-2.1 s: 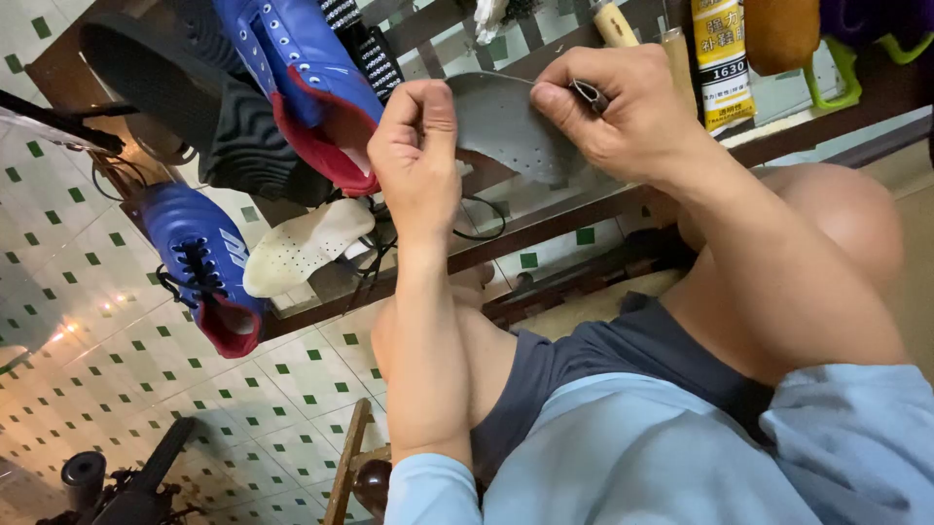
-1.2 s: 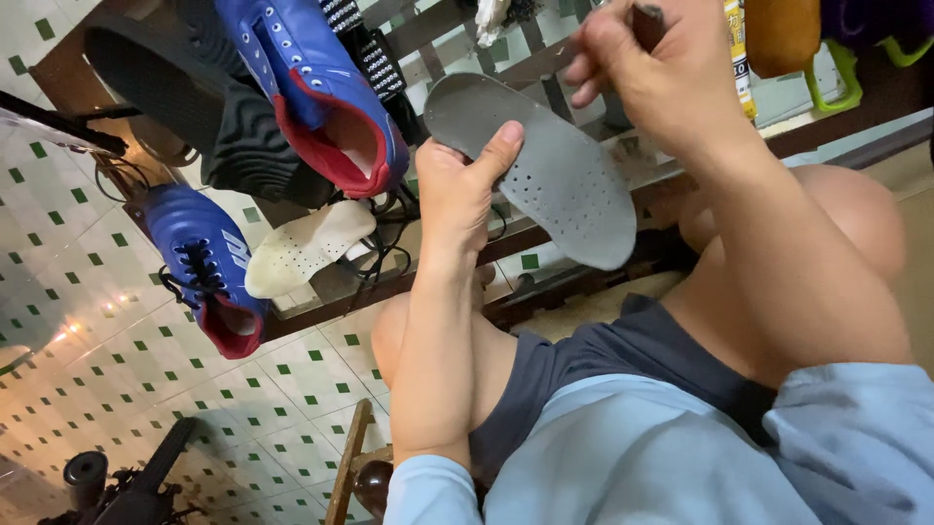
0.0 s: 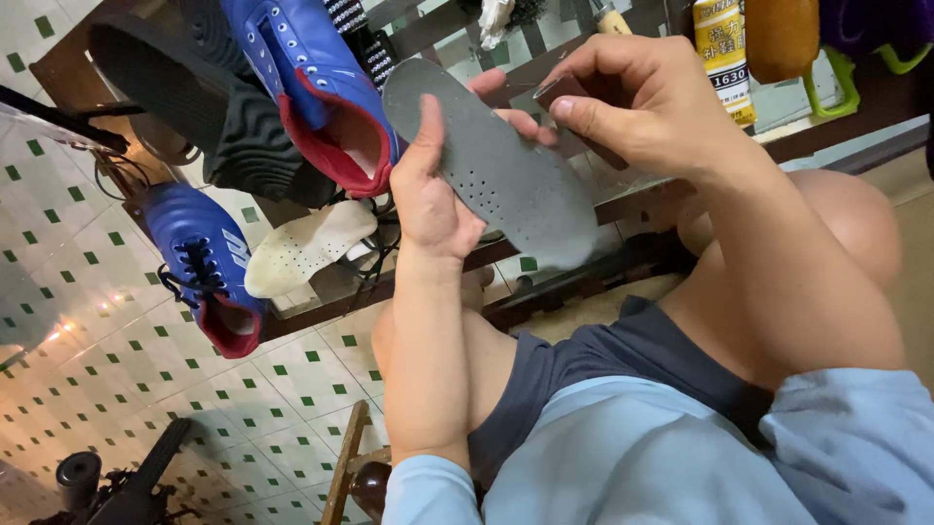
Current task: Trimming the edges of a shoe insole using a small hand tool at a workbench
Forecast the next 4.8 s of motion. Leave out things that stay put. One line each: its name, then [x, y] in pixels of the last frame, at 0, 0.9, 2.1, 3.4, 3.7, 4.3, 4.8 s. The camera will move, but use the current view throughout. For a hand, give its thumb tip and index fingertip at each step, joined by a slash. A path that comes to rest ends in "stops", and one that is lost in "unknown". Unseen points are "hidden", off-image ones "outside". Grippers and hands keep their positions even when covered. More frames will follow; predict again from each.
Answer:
gray perforated insole: [489, 160] [492, 141] [502, 133] stops
folded brown sandpaper: [576, 117] [561, 125] [567, 112] [569, 114] [574, 118] [572, 108] [583, 98]
left hand: [426, 100]/[503, 80] [501, 133]/[488, 117] [522, 138]/[515, 132] [523, 138]/[517, 143] [526, 139]/[523, 148] [527, 140]/[525, 144] [522, 139]/[521, 135]
right hand: [553, 100]/[549, 89] [531, 119]/[543, 117] [534, 101]/[545, 104] [541, 109]/[552, 107] [545, 113]/[561, 111] [544, 100]/[556, 98] [562, 90]/[577, 90]

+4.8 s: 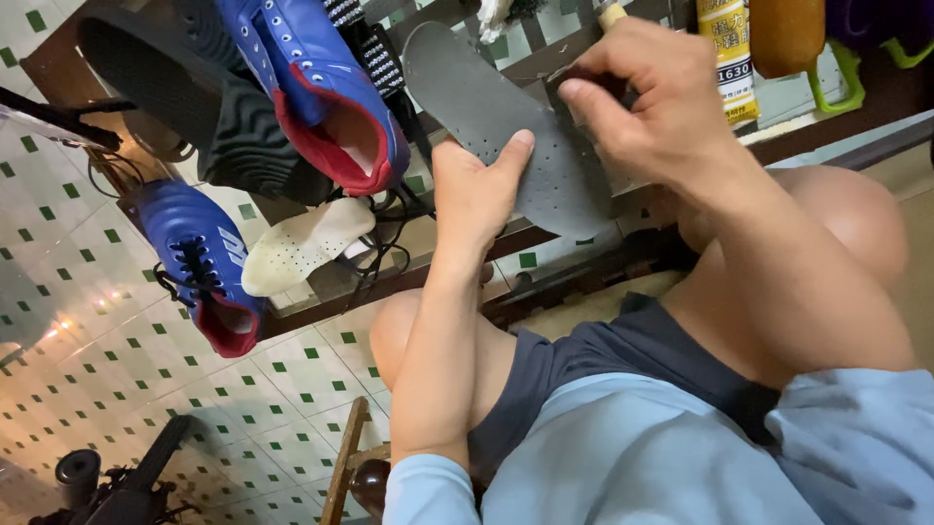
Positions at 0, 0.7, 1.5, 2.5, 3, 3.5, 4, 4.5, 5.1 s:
gray perforated insole: [509, 131] [503, 131] [505, 155] [504, 151] [498, 149] [499, 154] [501, 153] [495, 159] [493, 156]
folded brown sandpaper: [587, 93] [570, 116] [560, 119] [555, 97] [559, 90] [560, 77] [546, 121] [561, 78] [552, 93]
left hand: [524, 134]/[522, 131] [519, 128]/[518, 132] [522, 155]/[525, 142] [519, 154]/[517, 145] [513, 150]/[513, 150] [516, 155]/[517, 149] [514, 154]/[510, 153] [516, 162]/[524, 133] [513, 163]/[521, 140]
right hand: [565, 85]/[580, 85] [543, 99]/[552, 96] [564, 98]/[549, 145] [533, 154]/[536, 137] [527, 140]/[545, 118] [542, 98]/[542, 112] [554, 154]/[529, 150] [539, 108]/[546, 104] [533, 133]/[534, 127]

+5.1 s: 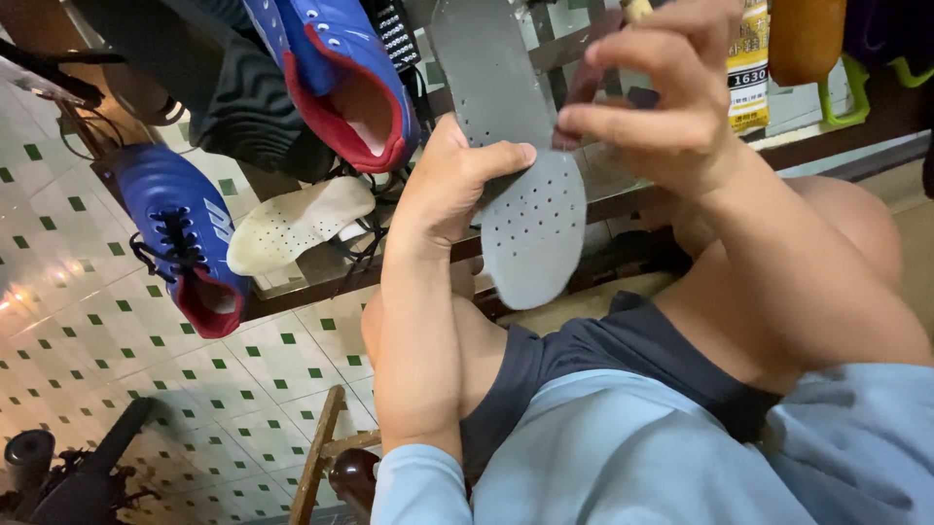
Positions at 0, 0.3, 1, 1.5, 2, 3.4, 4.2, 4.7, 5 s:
gray perforated insole: [511, 146] [509, 150] [512, 153] [514, 149] [519, 154] [519, 150] [530, 157] [515, 140] [509, 136]
folded brown sandpaper: [584, 85] [589, 78] [590, 71] [585, 102] [584, 80] [577, 107] [613, 70] [597, 98] [602, 92]
left hand: [532, 155]/[540, 132] [533, 156]/[541, 123] [536, 161]/[548, 126] [533, 156]/[537, 135] [537, 164]/[543, 135] [534, 154]/[535, 135] [542, 163]/[559, 130] [528, 121]/[537, 132] [530, 121]/[531, 121]
right hand: [562, 124]/[560, 118] [590, 103]/[558, 112] [601, 92]/[563, 104] [574, 135]/[550, 142] [554, 117]/[555, 113] [562, 123]/[558, 127] [613, 76]/[589, 86] [573, 135]/[570, 124] [580, 127]/[570, 125]

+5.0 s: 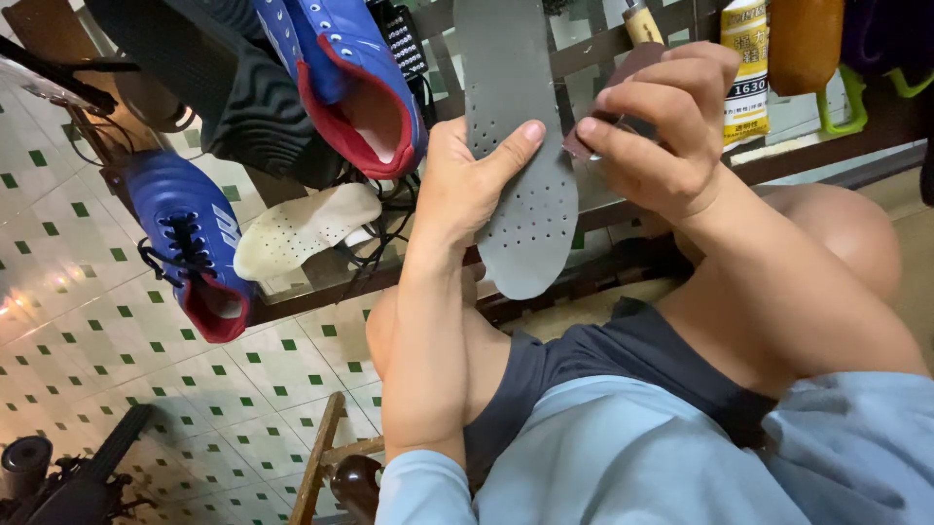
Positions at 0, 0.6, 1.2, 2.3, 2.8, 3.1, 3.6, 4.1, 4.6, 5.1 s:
gray perforated insole: [517, 141] [524, 149] [523, 153] [526, 162] [527, 162] [526, 160] [523, 168] [523, 169] [522, 168] [519, 159]
folded brown sandpaper: [610, 99] [613, 90] [612, 77] [604, 84] [610, 78] [602, 83] [616, 66] [598, 98] [600, 68] [608, 69]
left hand: [538, 128]/[539, 127] [542, 139]/[545, 136] [543, 148]/[544, 144] [551, 158]/[565, 147] [548, 158]/[543, 157] [549, 154]/[539, 162] [547, 167]/[563, 160] [545, 164]/[545, 168] [546, 163]/[558, 155] [533, 149]/[535, 155]
right hand: [589, 134]/[579, 131] [566, 137]/[578, 125] [571, 123]/[582, 108] [580, 106]/[582, 103] [597, 100]/[586, 105] [554, 148]/[571, 122] [586, 116]/[589, 107] [594, 147]/[563, 161] [576, 121]/[577, 111] [573, 112]/[574, 108]

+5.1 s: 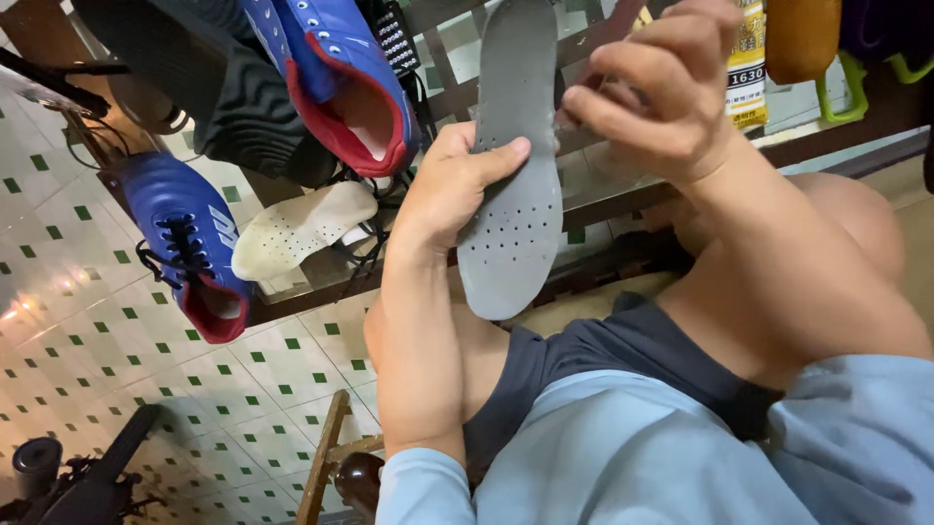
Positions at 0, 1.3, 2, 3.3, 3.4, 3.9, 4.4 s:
gray perforated insole: [514, 155] [515, 150] [512, 146] [496, 124] [489, 118] [482, 99] [481, 98]
folded brown sandpaper: [600, 61] [583, 88] [569, 108] [558, 90] [573, 78] [572, 136] [588, 150]
left hand: [527, 144]/[530, 150] [503, 149]/[491, 142] [503, 148]/[476, 148] [485, 131]/[464, 142] [490, 128]/[531, 95] [549, 112]/[523, 63] [529, 90]/[520, 65]
right hand: [565, 105]/[566, 102] [534, 145]/[551, 121] [556, 120]/[553, 110] [529, 93]/[555, 80] [525, 95]/[567, 68] [570, 107]/[571, 125] [574, 121]/[569, 134]

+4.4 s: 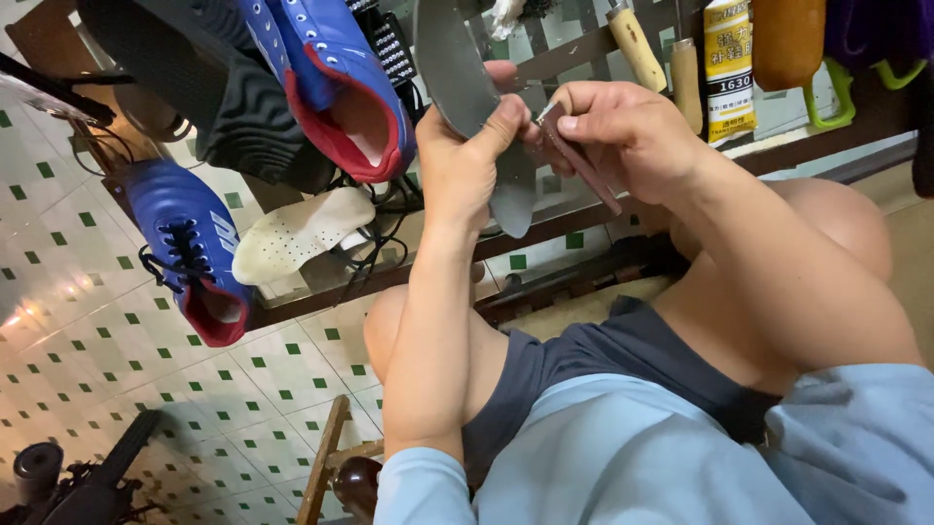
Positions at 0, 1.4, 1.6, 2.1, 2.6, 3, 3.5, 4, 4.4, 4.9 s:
gray perforated insole: [471, 105] [465, 112] [484, 132] [508, 124] [509, 111] [526, 117] [522, 112] [524, 100] [536, 118] [545, 124]
folded brown sandpaper: [576, 155] [573, 153] [566, 121] [581, 89] [605, 63] [600, 65] [590, 77] [633, 34] [609, 36] [615, 33]
left hand: [518, 97]/[509, 73] [490, 83]/[494, 69] [437, 75]/[514, 68] [457, 89]/[475, 140] [463, 90]/[505, 117] [476, 93]/[520, 114] [478, 95]/[507, 127] [491, 101]/[496, 152] [501, 112]/[486, 165] [509, 112]/[493, 162]
right hand: [562, 126]/[558, 140] [557, 119]/[554, 138] [562, 99]/[557, 101] [564, 99]/[582, 35] [570, 55]/[556, 71] [553, 80]/[555, 90] [529, 120]/[545, 77] [583, 51]/[572, 27] [581, 32]/[563, 11] [576, 54]/[550, 19]

